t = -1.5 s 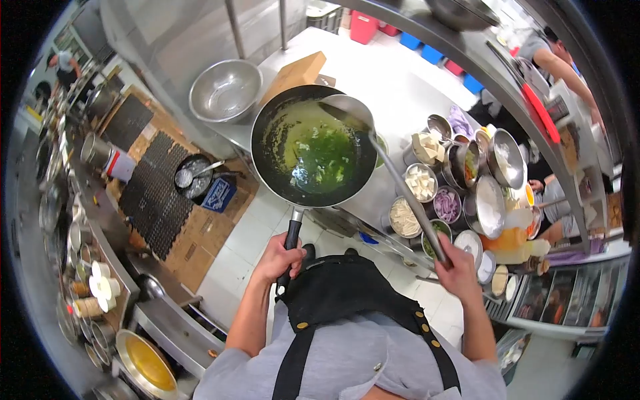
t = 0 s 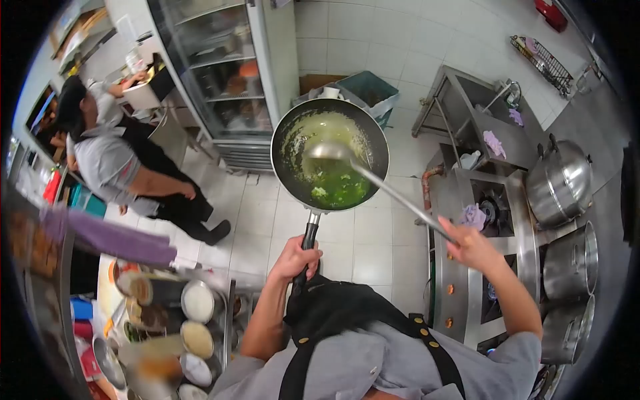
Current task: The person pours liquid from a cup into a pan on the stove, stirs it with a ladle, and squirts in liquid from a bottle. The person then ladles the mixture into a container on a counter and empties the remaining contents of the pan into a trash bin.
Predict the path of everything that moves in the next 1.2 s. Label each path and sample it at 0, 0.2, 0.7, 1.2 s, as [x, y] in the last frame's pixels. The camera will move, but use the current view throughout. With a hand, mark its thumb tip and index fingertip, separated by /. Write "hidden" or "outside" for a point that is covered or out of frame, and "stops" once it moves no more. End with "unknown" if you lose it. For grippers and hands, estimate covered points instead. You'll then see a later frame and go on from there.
black frying pan with red exterior: [329, 155] [351, 105] [371, 54] [361, 40]
long steel ladle: [378, 181] [395, 130] [397, 59] [383, 53]
left hand: [321, 251]/[313, 252] [335, 179]/[327, 178] [365, 94]/[362, 93] [351, 67]/[349, 67]
right hand: [450, 242]/[441, 213] [453, 186]/[446, 158] [433, 89]/[426, 74] [417, 73]/[408, 62]

